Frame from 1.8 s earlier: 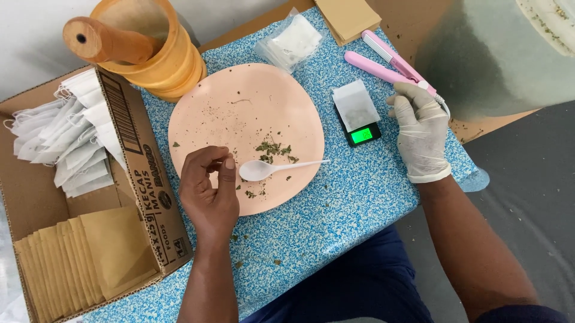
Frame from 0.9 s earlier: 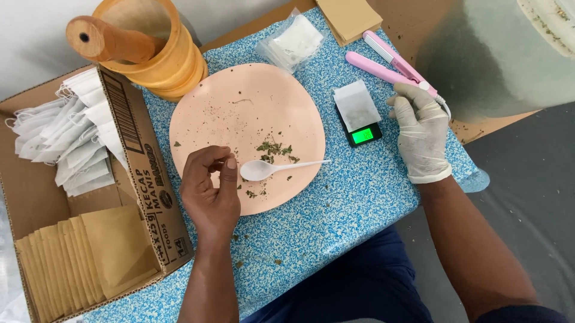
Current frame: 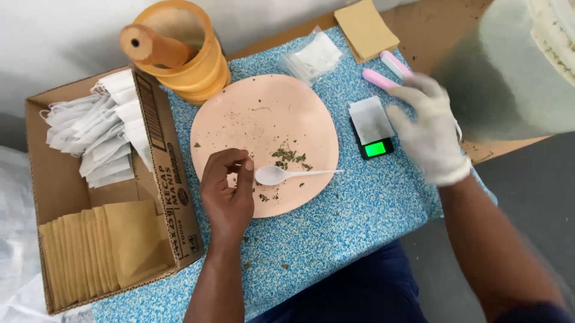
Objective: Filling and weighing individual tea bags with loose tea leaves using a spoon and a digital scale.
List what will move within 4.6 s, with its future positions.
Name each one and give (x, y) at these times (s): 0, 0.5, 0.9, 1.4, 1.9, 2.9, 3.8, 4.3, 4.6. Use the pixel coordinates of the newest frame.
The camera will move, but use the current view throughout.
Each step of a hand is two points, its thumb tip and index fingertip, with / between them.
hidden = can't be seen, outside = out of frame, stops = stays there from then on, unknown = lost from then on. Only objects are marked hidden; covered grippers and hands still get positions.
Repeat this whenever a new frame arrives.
white filter tea bag: (371, 120) (371, 121) (370, 124) (259, 158) (231, 160) (229, 156) stops
white plastic spoon: (289, 174) (289, 174) (289, 174) (289, 174) (289, 174) (309, 144) (309, 128) (311, 133) (294, 156)
left hand: (244, 160)/(246, 153) (244, 163)/(242, 153) (242, 162)/(240, 152) (248, 168)/(233, 143) (219, 161)/(217, 158) (212, 161)/(212, 156) (212, 162)/(213, 157) (207, 159)/(210, 158) (207, 158)/(210, 157)
right hand: (391, 105)/(389, 89) (373, 98)/(367, 97) (375, 93)/(374, 101) (272, 145)/(268, 147) (250, 148)/(245, 131) (317, 146)/(317, 138) (313, 126)/(322, 115) (318, 135)/(322, 130) (298, 157)/(301, 157)

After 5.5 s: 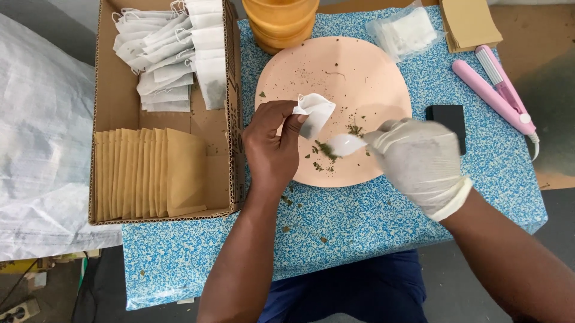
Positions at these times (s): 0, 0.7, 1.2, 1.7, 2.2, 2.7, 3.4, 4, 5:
white plastic spoon: (361, 142) (357, 152) (355, 143) (371, 118) (352, 129) (348, 143) (346, 156) (349, 119) (351, 135)
left hand: (298, 109)/(301, 108) (296, 109)/(301, 107) (298, 110)/(301, 108) (293, 109)/(299, 109) (294, 109)/(299, 107) (291, 108)/(296, 105) (289, 107)/(296, 106) (287, 108)/(293, 106) (284, 107)/(291, 107)
right hand: (369, 149)/(370, 142) (371, 149)/(361, 153) (361, 144)/(361, 143) (380, 123)/(377, 122) (364, 136)/(366, 135) (360, 139)/(352, 142) (354, 156)/(353, 152) (355, 123)/(354, 119) (362, 141)/(359, 141)

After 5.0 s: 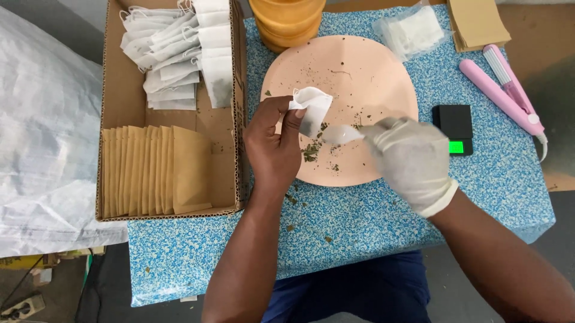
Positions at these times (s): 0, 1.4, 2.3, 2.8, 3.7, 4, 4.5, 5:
white filter tea bag: (312, 109) (313, 109) (313, 109) (315, 111) (340, 147) (347, 150) (340, 144) (350, 159)
white plastic spoon: (357, 134) (347, 139) (337, 134) (360, 146) (375, 142) (368, 148) (371, 144) (366, 142)
left hand: (291, 105)/(299, 105) (292, 105)/(300, 105) (292, 105)/(299, 103) (295, 106)/(301, 104) (328, 138)/(328, 136) (339, 140)/(339, 135) (330, 132)/(332, 130) (343, 147)/(345, 142)
right hand: (369, 140)/(365, 140) (360, 135)/(355, 137) (356, 132)/(347, 136) (378, 146)/(376, 152) (415, 152)/(396, 146) (381, 161)/(384, 154) (371, 149)/(376, 143) (367, 147)/(368, 146)

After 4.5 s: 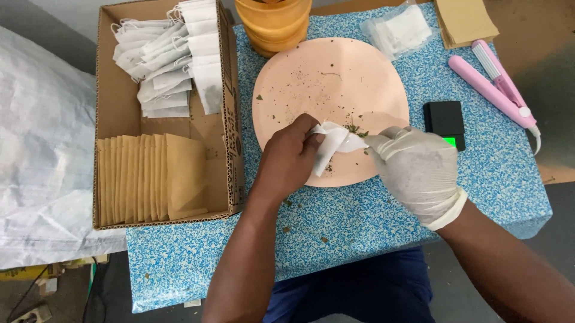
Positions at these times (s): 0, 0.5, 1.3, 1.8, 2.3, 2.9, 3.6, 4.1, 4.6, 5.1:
white filter tea bag: (329, 145) (339, 159) (326, 150) (329, 150) (330, 159) (325, 142) (342, 144) (343, 144) (338, 132) (335, 130)
white plastic spoon: (362, 144) (356, 141) (361, 133) (348, 149) (370, 144) (358, 149) (390, 117) (382, 115) (397, 103) (351, 155)
left hand: (317, 134)/(320, 131) (331, 148)/(334, 143) (318, 137)/(319, 135) (319, 136)/(322, 133) (324, 146)/(329, 143) (313, 128)/(318, 127) (328, 135)/(334, 133) (330, 135)/(335, 131) (323, 129)/(328, 121) (323, 130)/(325, 126)
right hand: (362, 148)/(367, 142) (357, 147)/(359, 146) (366, 137)/(362, 133) (351, 150)/(348, 149) (382, 145)/(375, 147) (368, 151)/(361, 151) (407, 120)/(400, 111) (396, 118)/(395, 107) (409, 111)/(405, 96) (354, 152)/(362, 134)

